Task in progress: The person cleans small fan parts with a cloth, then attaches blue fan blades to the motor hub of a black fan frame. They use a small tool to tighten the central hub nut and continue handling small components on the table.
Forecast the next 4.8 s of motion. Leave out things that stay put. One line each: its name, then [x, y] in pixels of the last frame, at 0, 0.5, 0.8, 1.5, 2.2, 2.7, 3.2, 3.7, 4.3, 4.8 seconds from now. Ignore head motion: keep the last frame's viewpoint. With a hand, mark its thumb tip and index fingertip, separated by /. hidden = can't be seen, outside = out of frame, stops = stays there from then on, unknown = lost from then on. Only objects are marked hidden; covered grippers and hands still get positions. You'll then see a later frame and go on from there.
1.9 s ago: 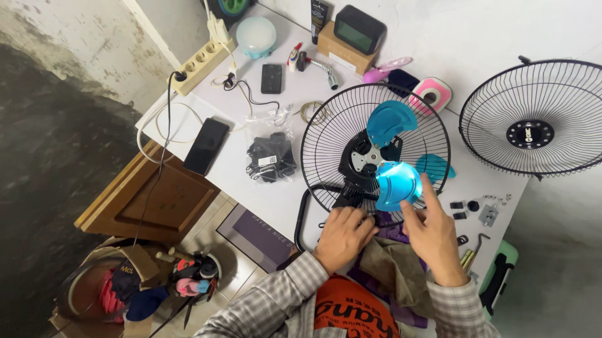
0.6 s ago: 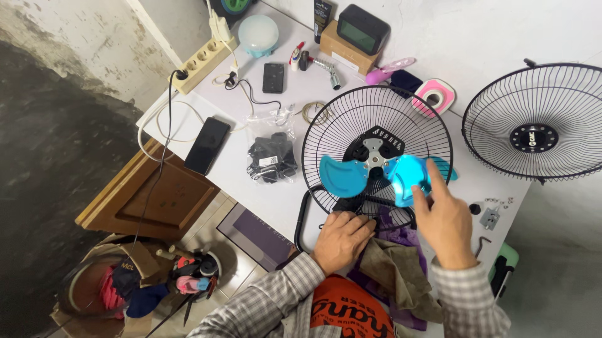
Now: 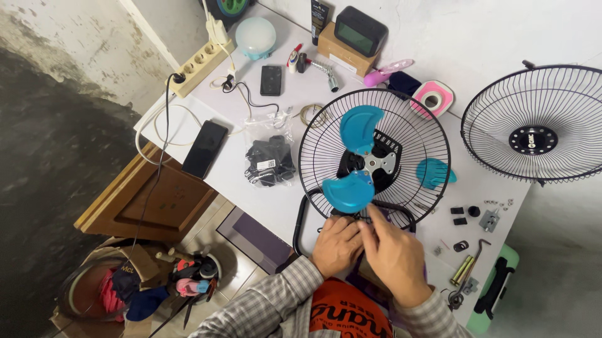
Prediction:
fan rotor with two blue blades: [363, 161] [367, 162] [372, 159] [382, 163] [378, 171] [372, 173] [370, 173] [363, 165] [345, 156] [345, 156]
right hand: [362, 224]/[370, 203] [390, 182]/[400, 151] [389, 191]/[396, 165] [356, 200]/[366, 172] [367, 215]/[378, 191] [396, 201]/[418, 171] [403, 207]/[419, 180] [373, 223]/[384, 201] [372, 237]/[386, 212] [395, 265]/[409, 248]

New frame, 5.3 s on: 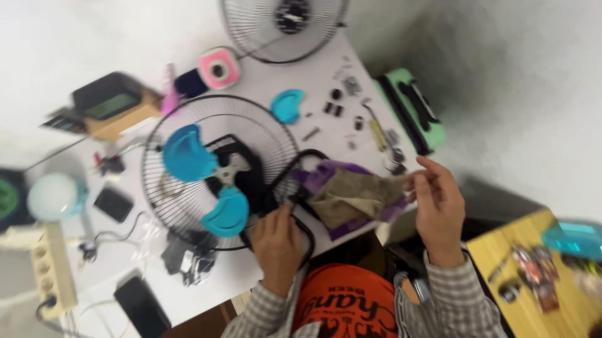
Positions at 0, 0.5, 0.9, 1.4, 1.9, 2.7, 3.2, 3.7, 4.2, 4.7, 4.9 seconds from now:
fan rotor with two blue blades: [214, 178] [214, 178] [214, 178] [214, 178] [214, 178] [214, 178] [214, 178] [214, 178] [214, 178] [214, 178] [225, 142]
stubby black and grey screwdriver: [509, 291] [509, 291] [509, 291] outside outside [541, 186] [303, 185] [219, 189] [232, 189] [244, 190] [252, 190]
left hand: [291, 219]/[287, 204] [315, 205]/[312, 195] [303, 201]/[304, 190] [294, 193]/[299, 179] [291, 193]/[292, 184] [293, 213]/[292, 199] [266, 225]/[259, 208] [264, 219]/[249, 200] [273, 211]/[268, 197] [243, 214]/[237, 203] [208, 197]/[198, 189]
right hand: [418, 176]/[417, 159] [527, 190]/[527, 177] [554, 230]/[554, 228] [523, 242]/[536, 252] [520, 240]/[527, 252] [478, 194]/[470, 175] [317, 186]/[301, 172] [242, 192]/[236, 171] [267, 187]/[264, 167] [272, 189]/[265, 168] [273, 189]/[266, 168]

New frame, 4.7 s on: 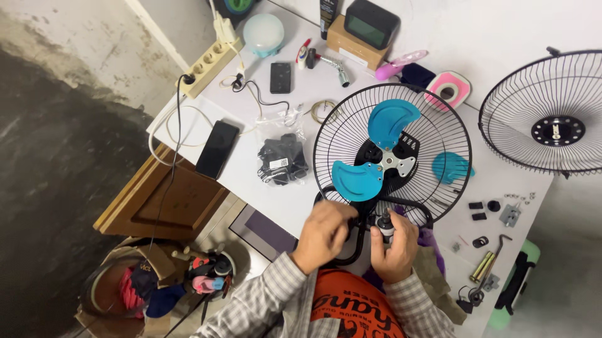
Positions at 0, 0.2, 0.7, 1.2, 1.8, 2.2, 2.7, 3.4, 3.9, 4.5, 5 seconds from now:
fan rotor with two blue blades: [382, 158] [383, 157] [384, 155] [385, 162] [391, 164] [388, 165] [387, 165] [394, 162] stops
stubby black and grey screwdriver: [385, 224] [384, 225] [391, 226] [397, 235] [396, 229] [390, 229] [390, 228] [393, 227] [402, 225] [423, 212] [425, 177]
left hand: [344, 221]/[353, 212] [342, 182]/[344, 171] [362, 178]/[358, 160] [380, 192]/[377, 182] [393, 191]/[392, 178] [375, 194]/[379, 186] [361, 168]/[361, 147] [372, 186]/[363, 177] [389, 168]/[376, 133] [391, 173]/[383, 147] [391, 171]/[385, 149]
right hand: [374, 227]/[391, 211] [373, 227]/[390, 211] [379, 231]/[395, 212] [385, 240]/[400, 221] [385, 235]/[399, 217] [380, 235]/[394, 218] [380, 235]/[391, 218] [385, 234]/[396, 216] [393, 231]/[404, 213] [410, 215]/[429, 202] [412, 176]/[428, 165]

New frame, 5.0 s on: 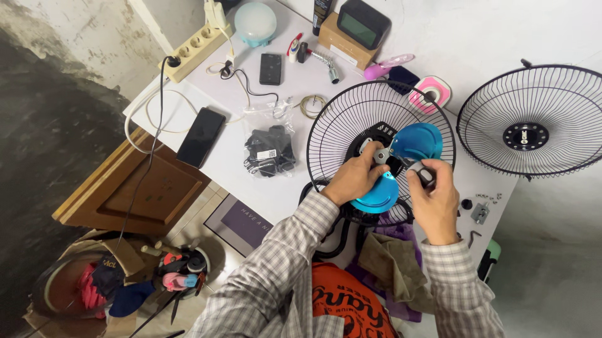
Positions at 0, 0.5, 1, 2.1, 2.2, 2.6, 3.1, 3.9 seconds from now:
stubby black and grey screwdriver: [420, 174] [418, 167] [416, 166] [414, 160] [411, 159] [406, 161] [407, 162] [412, 181]
right hand: [408, 172]/[423, 163] [405, 167]/[421, 156] [402, 165]/[420, 155] [401, 162]/[417, 148] [400, 167]/[414, 148] [408, 176]/[399, 157] [400, 174]/[408, 150] [407, 190]/[423, 176]

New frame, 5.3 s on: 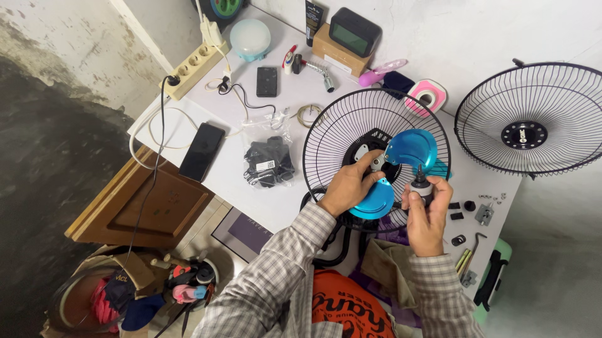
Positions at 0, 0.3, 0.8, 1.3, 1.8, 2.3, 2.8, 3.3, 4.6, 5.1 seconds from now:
stubby black and grey screwdriver: [420, 186] [416, 185] [418, 182] [416, 182] [420, 175] [410, 169] [406, 170] [404, 169] [397, 167] [398, 165]
right hand: [412, 193]/[426, 177] [409, 192]/[421, 177] [407, 189]/[428, 177] [406, 189]/[422, 174] [409, 180]/[429, 166] [398, 171]/[413, 159] [393, 171]/[409, 160] [394, 164]/[406, 171] [384, 173]/[404, 158] [390, 174]/[390, 164]

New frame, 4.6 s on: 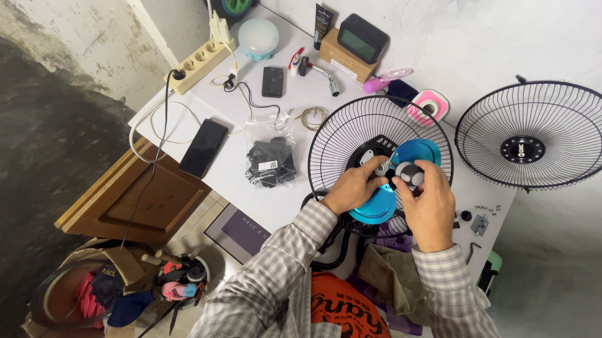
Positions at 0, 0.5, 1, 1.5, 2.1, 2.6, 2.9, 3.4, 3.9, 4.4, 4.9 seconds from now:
left hand: [386, 180]/[386, 157] [387, 180]/[387, 156] [386, 180]/[386, 157] [388, 179]/[389, 162] [385, 174]/[386, 153] [384, 166]/[384, 148] [404, 151]/[397, 145] [395, 150]/[394, 146] [395, 149]/[394, 149] [391, 147]/[392, 145] [387, 147]/[389, 143]
right hand: [395, 179]/[415, 165] [401, 181]/[402, 171] [407, 185]/[421, 163] [402, 181]/[411, 169] [405, 184]/[424, 170] [402, 185]/[417, 172] [401, 184]/[418, 171] [404, 186]/[426, 170] [401, 183]/[411, 176] [409, 181]/[422, 158] [399, 179]/[412, 163]

